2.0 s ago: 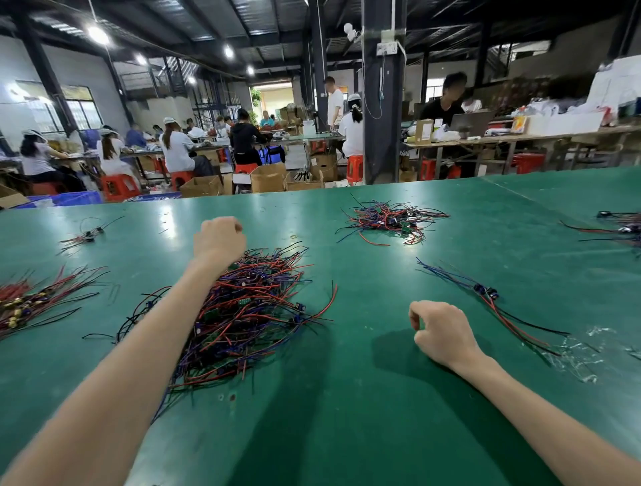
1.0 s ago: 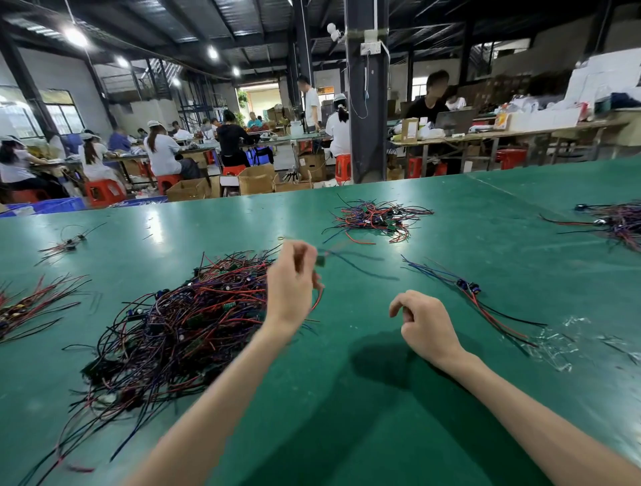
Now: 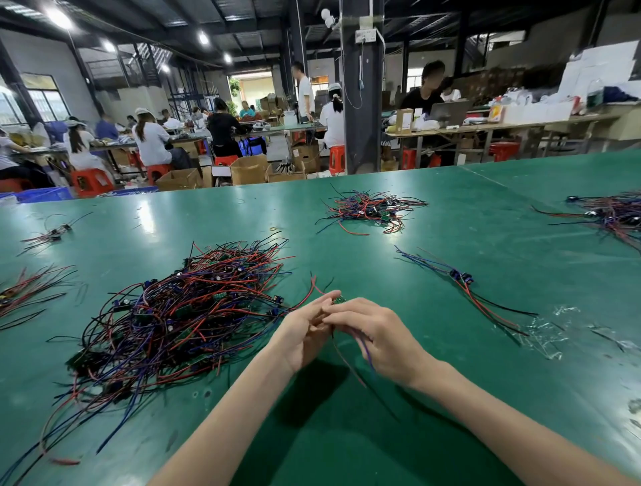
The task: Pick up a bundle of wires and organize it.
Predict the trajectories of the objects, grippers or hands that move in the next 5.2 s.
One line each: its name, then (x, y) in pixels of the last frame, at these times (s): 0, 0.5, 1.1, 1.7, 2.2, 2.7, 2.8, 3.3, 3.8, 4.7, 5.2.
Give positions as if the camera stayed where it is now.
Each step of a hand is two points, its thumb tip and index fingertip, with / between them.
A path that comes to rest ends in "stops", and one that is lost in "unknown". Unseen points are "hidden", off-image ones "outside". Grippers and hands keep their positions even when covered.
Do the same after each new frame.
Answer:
small circuit module with red, black and blue wires: (339, 303) (343, 304) (338, 328) (344, 325) (356, 324) (363, 325) (363, 328) (371, 328) (373, 328) (366, 338) (369, 335)
left hand: (331, 300)/(341, 293) (347, 308)/(340, 293) (346, 310)/(348, 306) (341, 304)/(338, 308) (342, 304)/(346, 306) (347, 301)/(353, 305) (348, 302)/(355, 306) (350, 306)/(354, 307) (342, 299)/(349, 304) (330, 301)/(329, 308) (314, 289)/(317, 300)
right hand: (345, 322)/(325, 316) (347, 302)/(344, 309) (340, 342)/(339, 327) (343, 332)/(333, 324) (344, 313)/(346, 328) (346, 309)/(339, 328) (346, 314)/(339, 332) (355, 317)/(352, 336) (357, 316)/(354, 335) (355, 328)/(352, 346) (358, 325)/(356, 344)

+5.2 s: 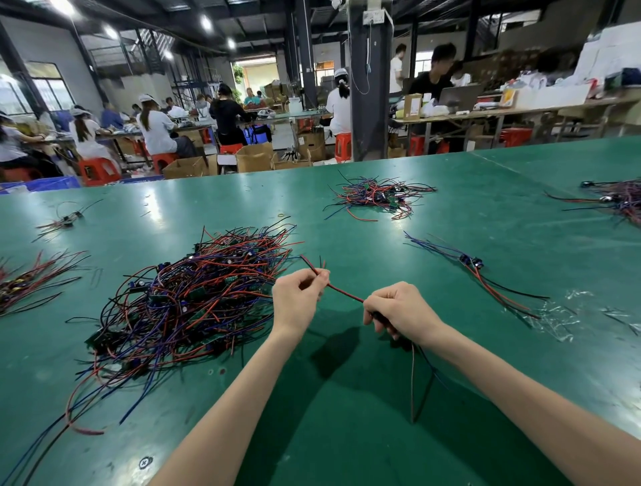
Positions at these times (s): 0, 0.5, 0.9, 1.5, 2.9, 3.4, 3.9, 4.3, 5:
small circuit module with red, black and blue wires: (380, 317) (378, 318) (381, 314) (381, 317) (379, 320) (377, 320) (379, 317) (385, 296) (373, 282)
left hand: (325, 272)/(327, 283) (311, 267)/(310, 289) (305, 264)/(313, 267) (301, 262)/(312, 269) (297, 258)/(300, 280) (295, 258)/(301, 279) (300, 257)/(303, 258) (343, 279)/(350, 282) (373, 300)/(379, 300)
right hand: (369, 307)/(367, 325) (369, 309)/(369, 328) (371, 304)/(369, 322) (370, 307)/(368, 325) (366, 310)/(365, 328) (365, 311)/(364, 329) (365, 309)/(362, 325) (370, 281)/(359, 292) (375, 275)/(371, 273)

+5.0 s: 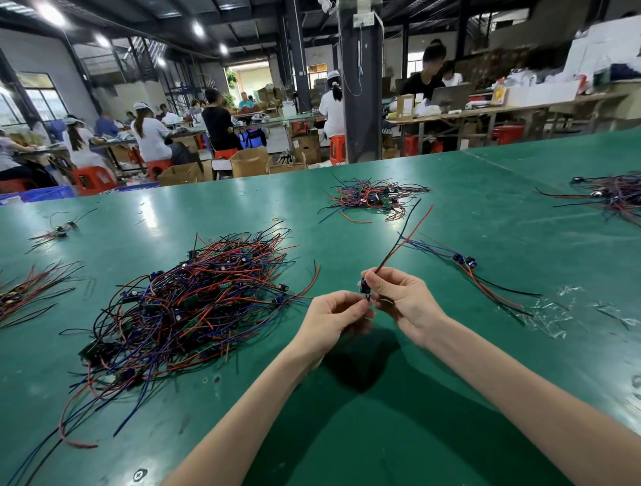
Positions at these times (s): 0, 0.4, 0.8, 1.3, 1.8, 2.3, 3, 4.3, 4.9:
small circuit module with red, black and blue wires: (366, 286) (359, 291) (358, 298) (362, 306) (370, 314) (379, 298) (363, 302) (363, 313) (365, 312)
left hand: (366, 303)/(372, 303) (346, 301)/(355, 306) (348, 303)/(351, 309) (346, 308)/(355, 313) (345, 310)/(349, 313) (337, 282)/(333, 279) (354, 289)/(353, 300) (335, 287)/(328, 297) (316, 277)/(311, 287)
right hand: (367, 278)/(363, 277) (362, 281)/(363, 285) (368, 280)/(382, 312) (354, 306)/(350, 311) (361, 315)/(362, 322) (371, 298)/(367, 307) (353, 298)/(352, 312) (351, 312)/(356, 324) (352, 312)/(358, 323)

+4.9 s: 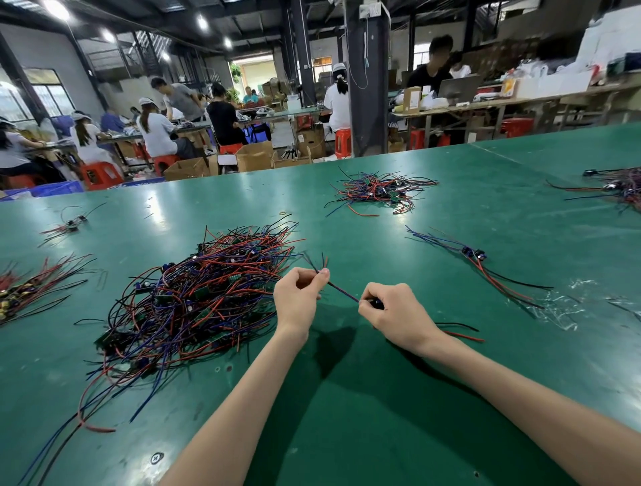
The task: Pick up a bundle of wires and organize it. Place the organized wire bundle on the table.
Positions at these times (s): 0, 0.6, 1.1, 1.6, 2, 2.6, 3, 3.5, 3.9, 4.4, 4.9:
small circuit module with red, black and blue wires: (375, 303) (376, 303) (377, 302) (380, 300) (376, 298) (481, 195) (480, 241) (487, 248) stops
small circuit module with red, black and blue wires: hidden hidden hidden hidden hidden hidden hidden hidden (183, 264) (162, 221) (185, 250)
left hand: (325, 269)/(320, 279) (311, 263)/(305, 271) (302, 259)/(299, 270) (293, 255)/(298, 268) (284, 258)/(286, 270) (313, 270)/(317, 269) (318, 278)/(326, 277) (281, 260)/(287, 248) (179, 258)/(182, 265) (157, 203)/(165, 201) (200, 240)/(193, 242)
right hand: (361, 303)/(367, 314) (362, 302)/(368, 311) (363, 302)/(369, 311) (365, 302)/(371, 311) (356, 306)/(360, 295) (464, 193)/(471, 206) (473, 244)/(489, 246) (406, 295)/(410, 277) (399, 291)/(401, 283) (398, 292)/(398, 284) (396, 290)/(395, 285)

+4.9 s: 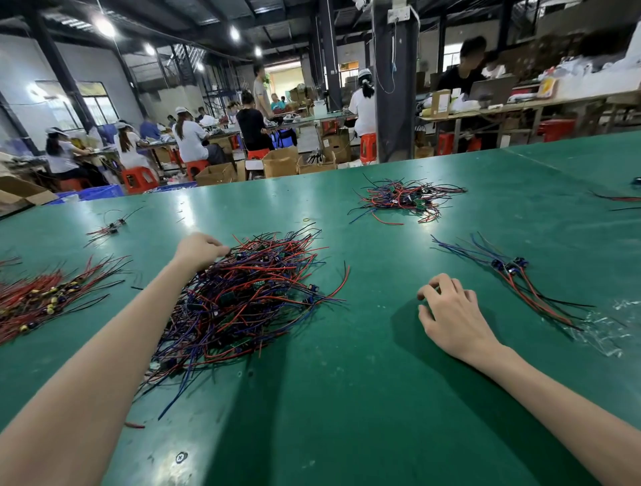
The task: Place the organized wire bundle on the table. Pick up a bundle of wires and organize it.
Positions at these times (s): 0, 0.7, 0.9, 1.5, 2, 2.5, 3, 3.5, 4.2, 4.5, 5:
small circuit module with red, black and blue wires: (212, 256) (229, 228) (223, 219) (273, 248) (288, 199) (387, 290) (396, 304) (395, 316) (405, 325) (411, 326) (410, 330)
left hand: (227, 246)/(220, 248) (226, 222)/(224, 231) (216, 217)/(226, 219) (277, 254)/(279, 240) (292, 198)/(287, 197) (385, 281)/(392, 287) (393, 304)/(398, 301) (392, 303)/(393, 308) (392, 302)/(396, 311) (386, 296)/(386, 306) (353, 280)/(352, 281)
right hand: (420, 303)/(419, 297) (421, 301)/(421, 299) (421, 301)/(420, 300) (420, 301)/(419, 299) (421, 301)/(419, 300) (422, 294)/(416, 299) (395, 305)/(398, 308) (391, 310)/(393, 317) (394, 312)/(398, 328) (400, 317)/(400, 329) (398, 322)/(398, 334)

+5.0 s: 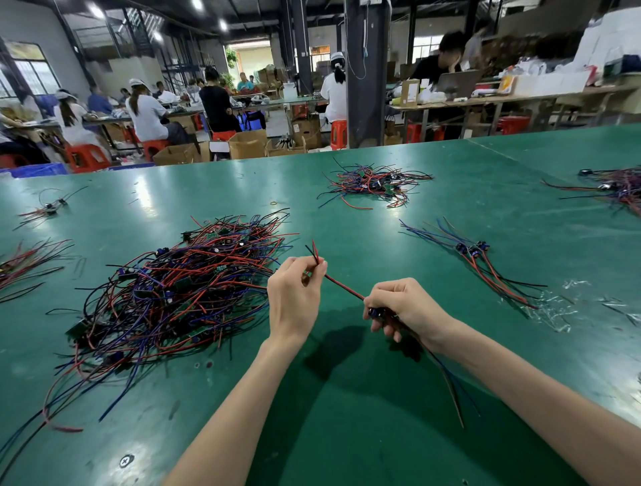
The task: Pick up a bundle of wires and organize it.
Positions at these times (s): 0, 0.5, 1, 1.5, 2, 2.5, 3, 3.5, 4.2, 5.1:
small circuit module with red, black and blue wires: (379, 313) (377, 312) (378, 307) (376, 302) (379, 305) (376, 308) (371, 298) (374, 276) (367, 274) (391, 263)
left hand: (322, 263)/(320, 264) (298, 254)/(306, 267) (294, 254)/(298, 255) (291, 250)/(297, 256) (292, 252)/(299, 260) (296, 251)/(302, 256) (307, 249)/(290, 243) (375, 294)/(376, 295) (369, 296)/(375, 296) (384, 307)/(384, 315)
right hand: (367, 304)/(367, 316) (366, 305)/(366, 317) (369, 300)/(368, 310) (367, 296)/(368, 306) (368, 295)/(367, 306) (364, 298)/(365, 311) (364, 289)/(360, 297) (372, 266)/(371, 272) (362, 290)/(363, 281) (383, 274)/(390, 267)

